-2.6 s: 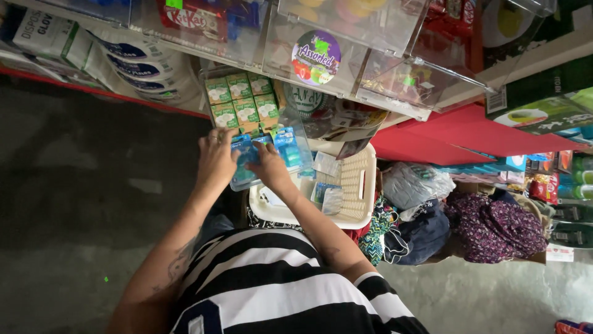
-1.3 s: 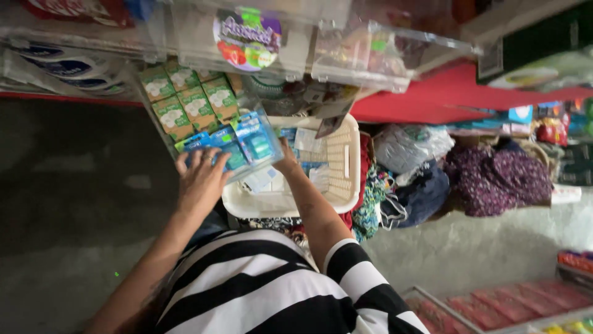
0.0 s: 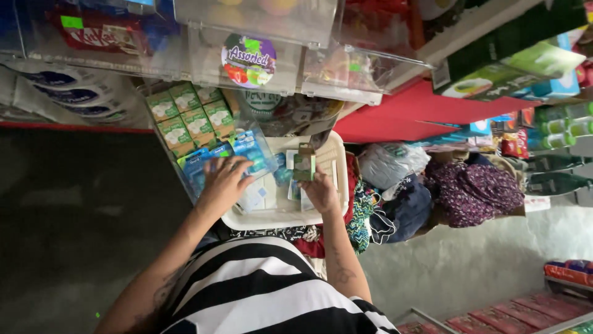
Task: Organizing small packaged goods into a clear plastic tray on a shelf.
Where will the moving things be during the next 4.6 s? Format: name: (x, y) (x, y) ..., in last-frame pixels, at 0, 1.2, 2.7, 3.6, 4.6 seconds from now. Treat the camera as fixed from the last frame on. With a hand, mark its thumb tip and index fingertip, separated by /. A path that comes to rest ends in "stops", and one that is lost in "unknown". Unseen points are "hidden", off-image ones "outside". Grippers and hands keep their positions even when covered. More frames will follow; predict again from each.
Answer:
green and brown cardboard floss pack: (304, 163) (209, 110) (219, 120) stops
left hand: (253, 180)/(251, 164) (215, 144)/(196, 113) (247, 186)/(239, 177) (233, 187)/(231, 183) (239, 179)/(239, 173)
right hand: (317, 175)/(306, 159) (226, 127)/(230, 114) (270, 180)/(268, 173) (241, 177)/(243, 171) (304, 178)/(309, 165)

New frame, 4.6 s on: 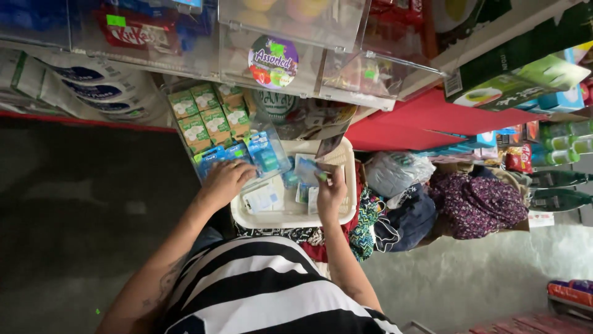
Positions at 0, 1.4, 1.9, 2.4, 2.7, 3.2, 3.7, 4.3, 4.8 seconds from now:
blue blister pack of teal floss: (309, 171) (239, 154) (243, 155) (243, 154) (244, 154) (241, 155) (241, 156) (241, 171) (241, 171)
left hand: (254, 174)/(253, 170) (228, 138)/(232, 129) (232, 180)/(223, 168) (232, 182)/(223, 170) (235, 181)/(222, 163) (234, 186)/(224, 165) (239, 183)/(226, 157) (247, 183)/(242, 159) (243, 180)/(242, 158)
right hand: (316, 176)/(321, 163) (246, 168)/(239, 141) (244, 168)/(257, 155) (246, 171)/(257, 154) (241, 168)/(255, 154) (244, 176)/(251, 151) (257, 163)/(263, 146) (285, 183)/(291, 169) (281, 189)/(280, 180)

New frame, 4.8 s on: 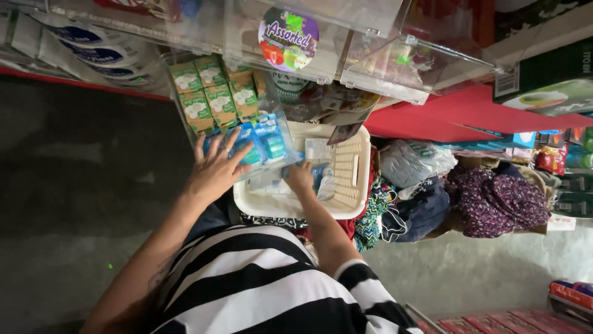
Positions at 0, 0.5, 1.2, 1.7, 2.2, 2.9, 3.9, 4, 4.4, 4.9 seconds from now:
blue blister pack of teal floss: (291, 171) (318, 173) (220, 134) (230, 128) (222, 139) (222, 138) (212, 144) stops
blue blister pack of round white floss: (266, 180) (266, 180) (266, 180) (266, 180) (266, 180) (266, 180) (270, 180) (270, 180) (303, 162) (315, 154)
left hand: (249, 168)/(250, 144) (265, 170)/(268, 141) (224, 135)/(216, 114) (213, 120)/(200, 115) (216, 157)/(198, 126) (213, 148)/(203, 126) (259, 188)/(253, 148) (257, 188)/(252, 150) (256, 195)/(256, 147) (268, 184)/(262, 146)
right hand: (288, 175)/(289, 165) (326, 180)/(331, 163) (236, 142)/(244, 118) (254, 130)/(256, 123) (248, 131)/(252, 122) (240, 135)/(246, 123) (267, 197)/(260, 177) (271, 186)/(268, 169) (306, 179)/(310, 170) (325, 182)/(329, 173)

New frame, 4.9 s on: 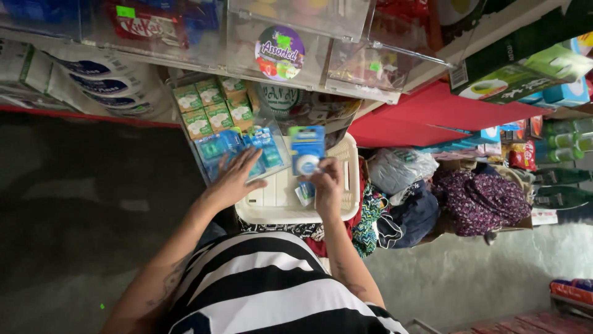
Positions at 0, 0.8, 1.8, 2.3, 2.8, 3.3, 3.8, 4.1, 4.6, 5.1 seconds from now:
blue blister pack of round white floss: (307, 151) (246, 130) (258, 133) (253, 134) stops
blue blister pack of teal floss: (320, 186) (320, 186) (320, 186) (320, 186) (319, 194) (327, 183) (240, 114) (230, 125) (246, 124) (236, 150)
left hand: (266, 184)/(258, 149) (235, 138)/(237, 131) (238, 155)/(233, 138) (247, 161)/(242, 146) (250, 158)/(244, 140) (263, 151)/(261, 138) (242, 117)/(232, 96) (236, 128)/(211, 106) (228, 122)/(219, 107) (218, 132)/(215, 130)
right hand: (318, 175)/(321, 167) (259, 145)/(254, 117) (266, 137)/(254, 124) (314, 155)/(307, 148) (317, 186)/(318, 182) (342, 178)/(340, 174) (269, 127)/(280, 96) (249, 146)/(260, 106) (258, 145)/(262, 118) (236, 162)/(242, 140)

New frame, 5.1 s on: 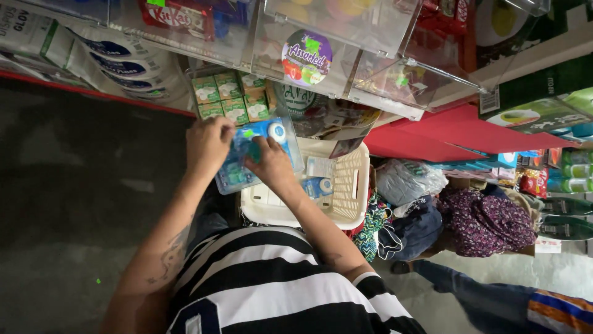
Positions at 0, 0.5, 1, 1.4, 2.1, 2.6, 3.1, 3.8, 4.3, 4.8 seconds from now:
blue blister pack of teal floss: (250, 148) (261, 155) (262, 164) stops
blue blister pack of round white floss: (317, 187) (317, 187) (317, 187) (317, 187) (304, 196) (329, 206) (272, 138) (267, 137) (265, 136) (269, 130)
left hand: (232, 128)/(230, 126) (252, 152)/(249, 142) (256, 162)/(252, 151) (264, 168)/(265, 148) (255, 162)/(252, 150) (255, 146)/(253, 138) (262, 142)/(254, 142) (259, 144)/(243, 142) (257, 144)/(243, 141) (271, 162)/(267, 136)
right hand: (247, 159)/(255, 138) (261, 166)/(267, 146) (287, 167)/(272, 149) (310, 160)/(305, 155) (309, 185)/(307, 182) (330, 195)/(325, 189) (279, 127)/(274, 111) (278, 143)/(275, 126) (278, 142)/(275, 123) (307, 171)/(310, 174)

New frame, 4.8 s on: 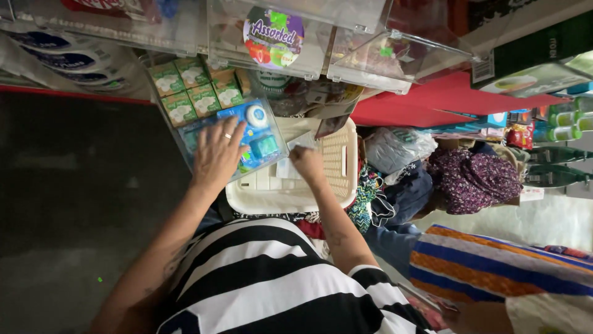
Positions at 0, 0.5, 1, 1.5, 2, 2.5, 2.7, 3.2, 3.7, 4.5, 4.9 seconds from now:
blue blister pack of teal floss: (285, 169) (283, 184) (307, 191) (190, 172) (177, 149) (191, 148) (193, 148) (191, 140) (203, 132) hidden hidden
left hand: (249, 149)/(241, 121) (254, 158)/(242, 119) (204, 117)/(205, 107) (214, 127)/(213, 120) (188, 114)/(177, 104) (204, 114)/(193, 101) (206, 112)/(202, 101) (211, 141)/(197, 113) (205, 133)/(203, 115) (233, 150)/(232, 124) (231, 151)/(224, 124)
right hand: (292, 151)/(295, 153) (286, 176)/(282, 161) (316, 181)/(313, 170) (245, 152)/(245, 148) (235, 142)/(230, 131) (230, 134)/(229, 121) (232, 135)/(228, 119) (235, 135)/(227, 118) (240, 139)/(229, 119) (298, 148)/(295, 148) (290, 169)/(287, 151)

